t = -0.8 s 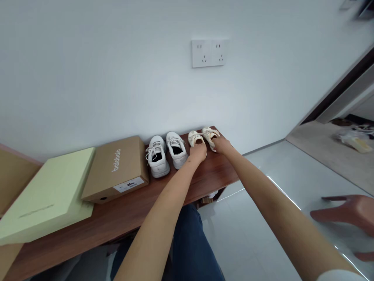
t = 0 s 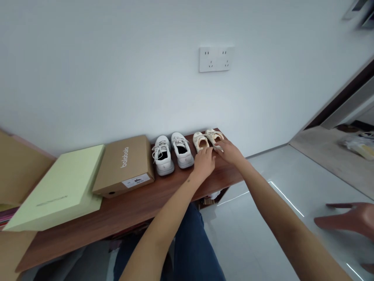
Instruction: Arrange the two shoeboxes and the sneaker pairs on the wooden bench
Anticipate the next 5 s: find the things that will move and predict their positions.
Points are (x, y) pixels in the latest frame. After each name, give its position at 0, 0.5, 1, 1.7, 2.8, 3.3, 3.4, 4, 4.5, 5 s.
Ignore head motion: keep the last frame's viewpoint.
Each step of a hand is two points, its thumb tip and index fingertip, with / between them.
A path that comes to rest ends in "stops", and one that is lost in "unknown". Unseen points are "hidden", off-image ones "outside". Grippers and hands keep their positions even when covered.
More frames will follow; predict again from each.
small cream sneaker: (201, 143) (201, 144) (201, 144) (207, 143) (208, 152) stops
small cream sneaker: (215, 139) (216, 139) (216, 139) (221, 140) (222, 147) stops
white sneaker with gray sole: (163, 155) (163, 155) (163, 155) (163, 155) (159, 151) (172, 164) (171, 162) (169, 158) stops
white sneaker with gray sole: (182, 150) (182, 150) (182, 150) (182, 150) (183, 150) (196, 161) (195, 161) stops
brown cardboard shoebox: (124, 165) (124, 165) (124, 165) (124, 165) (124, 165) (124, 165) (124, 165) (124, 165) (121, 167) (106, 184)
left hand: (213, 159)/(213, 150) (201, 192)/(205, 187) (210, 163)/(201, 151) (206, 148)/(205, 149) (166, 163)/(167, 156) (168, 176)/(170, 171) (167, 174)/(168, 170) (152, 193)/(146, 181) (92, 197)/(96, 191) (96, 233)/(92, 201)
right hand: (217, 151)/(214, 147) (221, 176)/(217, 174) (222, 147)/(227, 142) (228, 142)/(232, 142) (185, 160)/(191, 155) (207, 170)/(210, 170) (205, 171)/(211, 169) (190, 178)/(202, 170) (142, 171)/(145, 163) (148, 179)/(142, 180)

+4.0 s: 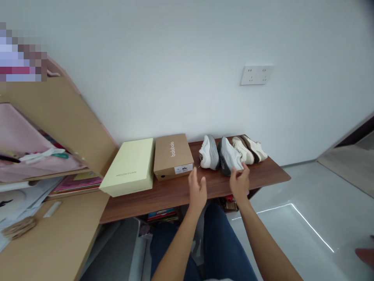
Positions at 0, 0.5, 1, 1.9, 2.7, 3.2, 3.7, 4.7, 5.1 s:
left hand: (201, 175)/(194, 166) (157, 171)/(155, 169) (184, 187)/(174, 167) (166, 187)/(158, 173) unknown
right hand: (232, 167)/(241, 163) (190, 158)/(190, 153) (202, 162)/(192, 164) (199, 168)/(199, 168) (136, 176)/(148, 169) (138, 176)/(129, 184) (149, 191)/(149, 180) (155, 175)/(166, 161) (136, 183)/(144, 170)

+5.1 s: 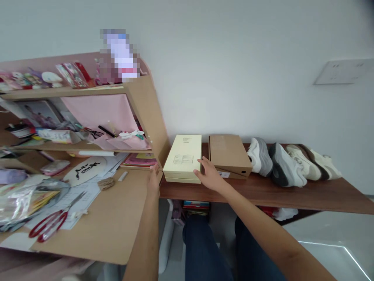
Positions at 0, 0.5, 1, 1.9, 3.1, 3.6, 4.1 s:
pale yellow shoebox: (184, 158) (184, 157) (183, 157) (182, 155) (184, 152) (187, 152) (190, 151)
left hand: (152, 166)/(159, 164) (160, 159)/(166, 159) (164, 157)/(172, 158) (165, 155)/(172, 157) (168, 152)/(176, 151) (179, 161)/(183, 161) (173, 160)/(174, 162)

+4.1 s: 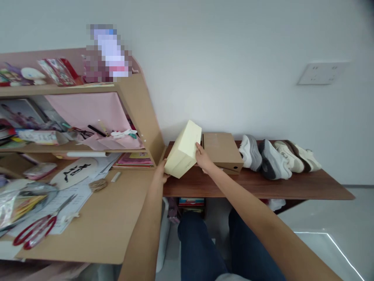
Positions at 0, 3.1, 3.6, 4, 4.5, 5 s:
brown cardboard shoebox: (223, 152) (224, 148) (224, 146) (223, 148) (227, 148) (228, 147)
right hand: (195, 149)/(196, 143) (229, 149)/(232, 146) unknown

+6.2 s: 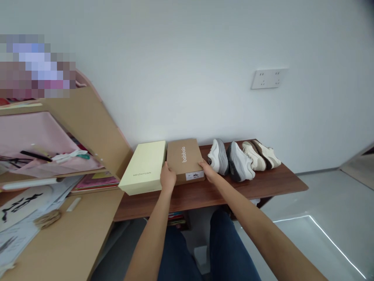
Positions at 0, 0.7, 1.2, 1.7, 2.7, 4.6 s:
white sneaker with gray sole: (218, 157) (218, 157) (226, 155) (224, 155) (213, 151) (210, 154)
white sneaker with gray sole: (241, 162) (241, 162) (241, 161) (241, 161) (229, 149) (226, 153)
left hand: (172, 168)/(169, 162) (194, 163)/(192, 152) (220, 169)/(217, 159) (218, 171)/(213, 162) (215, 164)/(217, 158) unknown
right hand: (198, 163)/(196, 158) (210, 160)/(210, 154) (245, 161)/(242, 157) (246, 175)/(248, 172) (235, 162)/(233, 157) (274, 163)/(272, 162)

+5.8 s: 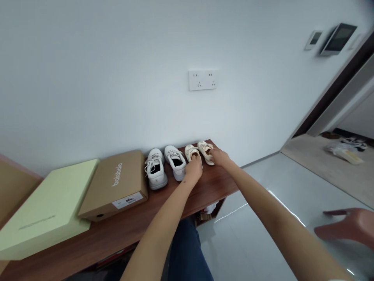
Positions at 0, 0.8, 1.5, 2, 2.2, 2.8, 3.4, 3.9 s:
small cream sneaker: (193, 155) (193, 154) (198, 152) (202, 155) stops
small cream sneaker: (206, 151) (206, 151) (213, 147) (215, 152) stops
white sneaker with gray sole: (155, 169) (155, 169) (155, 169) (155, 169) (155, 169) (154, 167) (167, 170) (169, 175)
white sneaker with gray sole: (175, 162) (175, 162) (175, 162) (175, 162) (175, 162) (175, 162) (188, 166) (189, 169)
left hand: (199, 166)/(200, 159) (204, 167)/(196, 156) (204, 161)/(197, 158) (205, 161)/(202, 163) (205, 166)/(199, 166) (164, 175)/(147, 171) (162, 179)/(162, 178) (161, 205)/(153, 200)
right hand: (211, 159)/(209, 155) (208, 161)/(211, 149) (215, 154)/(222, 150) (221, 154)/(221, 153) (221, 155)/(221, 157) (175, 174)/(184, 160) (194, 172)/(194, 171) (204, 180)/(202, 191)

